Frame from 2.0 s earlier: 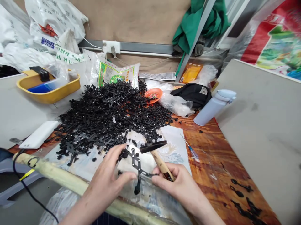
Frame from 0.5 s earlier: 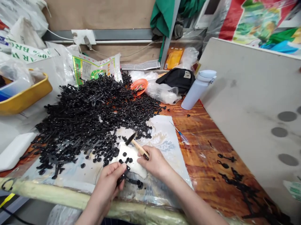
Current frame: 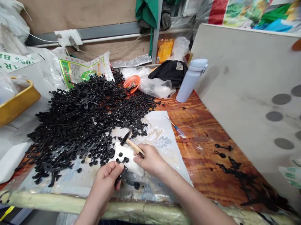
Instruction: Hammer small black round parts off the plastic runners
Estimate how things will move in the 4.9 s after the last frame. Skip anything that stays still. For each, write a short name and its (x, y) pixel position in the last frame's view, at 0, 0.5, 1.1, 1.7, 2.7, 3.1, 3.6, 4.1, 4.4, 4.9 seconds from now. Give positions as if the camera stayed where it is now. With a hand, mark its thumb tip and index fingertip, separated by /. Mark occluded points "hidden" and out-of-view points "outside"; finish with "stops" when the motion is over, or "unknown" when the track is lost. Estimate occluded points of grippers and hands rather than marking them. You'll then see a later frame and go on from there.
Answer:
small hammer with wooden handle: (134, 146) (134, 146) (135, 145) (133, 164) (126, 157) (133, 158) (124, 151) (132, 149) stops
black cross-shaped plastic runner: (123, 173) (124, 173) (124, 176) (123, 178) (124, 193) (111, 189) (103, 180) (112, 174) (114, 172) (115, 172)
left hand: (125, 163)/(120, 174) (127, 161)/(118, 175) (125, 162)/(117, 176) (125, 163)/(118, 177) (121, 188)/(122, 181) (120, 188)/(122, 196) (112, 172)/(111, 184) (120, 161)/(119, 175) (123, 161)/(120, 174) (122, 161)/(119, 170)
right hand: (137, 159)/(135, 157) (137, 158)/(135, 157) (140, 153)/(131, 146) (143, 170)/(131, 158) (123, 175)/(124, 170) (118, 171)/(124, 164) (126, 160)/(123, 162) (134, 161)/(131, 159) stops

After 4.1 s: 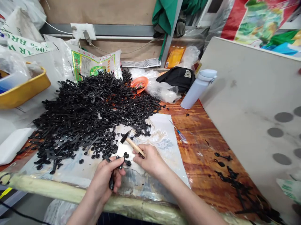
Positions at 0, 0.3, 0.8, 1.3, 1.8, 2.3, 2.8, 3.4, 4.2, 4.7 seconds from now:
small hammer with wooden handle: (135, 147) (135, 146) (134, 146) (133, 146) (134, 146) (134, 147) (133, 146) (139, 144) (136, 157) (139, 155)
left hand: (125, 157)/(122, 169) (127, 156)/(124, 168) (126, 157)/(122, 165) (129, 157)/(124, 166) (128, 157)/(123, 163) (127, 156)/(123, 163) (127, 157)/(123, 164) (126, 157)/(124, 170) (125, 157)/(122, 172) (124, 158)/(119, 171)
right hand: (137, 158)/(134, 156) (136, 158)/(133, 155) (137, 157)/(133, 154) (137, 157)/(133, 155) (137, 157)/(133, 155) (137, 157)/(133, 155) (136, 157)/(133, 154) (142, 152)/(133, 146) (146, 164)/(136, 149) (145, 165)/(136, 149)

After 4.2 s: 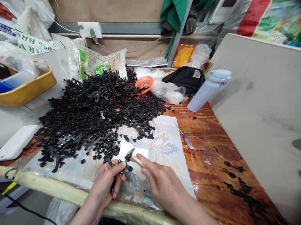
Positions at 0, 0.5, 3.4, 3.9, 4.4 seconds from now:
small hammer with wooden handle: (138, 161) (141, 160) (172, 161) stops
black cross-shaped plastic runner: hidden hidden (114, 161) (117, 181) (110, 179)
left hand: (126, 160)/(123, 176) (126, 161)/(120, 174) (98, 156)/(108, 153) unknown
right hand: (148, 170)/(138, 153) (147, 171)/(138, 152) (128, 153)/(126, 145) (124, 185)/(126, 173) (123, 139)/(120, 135)

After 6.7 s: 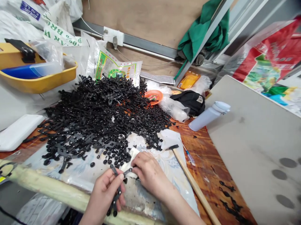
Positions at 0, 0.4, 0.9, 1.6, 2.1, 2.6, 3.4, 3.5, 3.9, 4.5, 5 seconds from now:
small hammer with wooden handle: (190, 178) (190, 178) (190, 178) (190, 178) (190, 178) (190, 178) (189, 160) (190, 161) (191, 161) (206, 167) (204, 168)
black cross-shaped plastic runner: (118, 184) (119, 185) (118, 185) (119, 186) (121, 186) (121, 188) (134, 189) (136, 190) stops
left hand: (126, 173)/(123, 175) (126, 173)/(124, 176) (126, 174)/(123, 176) (129, 174)/(124, 175) (129, 174)/(124, 176) (130, 176)/(125, 178) (142, 174)/(137, 189) stops
right hand: (135, 168)/(134, 169) (135, 160)/(135, 163) (140, 147)/(137, 149) (144, 185)/(140, 190) (147, 175)/(144, 180) (144, 181)/(141, 186) (180, 161)/(181, 156) (181, 161)/(181, 157) (183, 164)/(181, 158) (188, 166)/(180, 156) (183, 167)/(175, 158)

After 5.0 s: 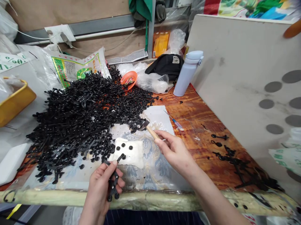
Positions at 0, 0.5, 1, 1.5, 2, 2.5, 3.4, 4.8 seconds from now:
small hammer with wooden handle: (154, 135) (151, 137) (130, 160) (128, 153) (134, 145) (137, 148) (135, 151) (122, 150)
right hand: (155, 139)/(150, 134) (154, 143)/(148, 135) (142, 163)/(130, 153) (138, 161)/(125, 152) (143, 147)/(134, 139) (145, 151)/(133, 142) (142, 156)/(132, 149) (128, 159)/(125, 159)

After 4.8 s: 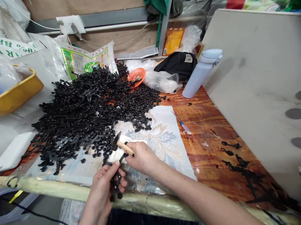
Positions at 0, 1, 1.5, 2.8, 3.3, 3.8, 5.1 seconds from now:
small hammer with wooden handle: (126, 148) (135, 152) (137, 155) (126, 150) (146, 142) (146, 143) (142, 147)
black cross-shaped plastic runner: (116, 176) (115, 178) (114, 178) (119, 167) (123, 165) stops
right hand: (130, 158)/(128, 158) (140, 156)/(131, 154) (145, 161)/(134, 151) (129, 156)/(129, 158) (145, 146)/(140, 145) (145, 147)/(140, 148) (148, 157)/(136, 143)

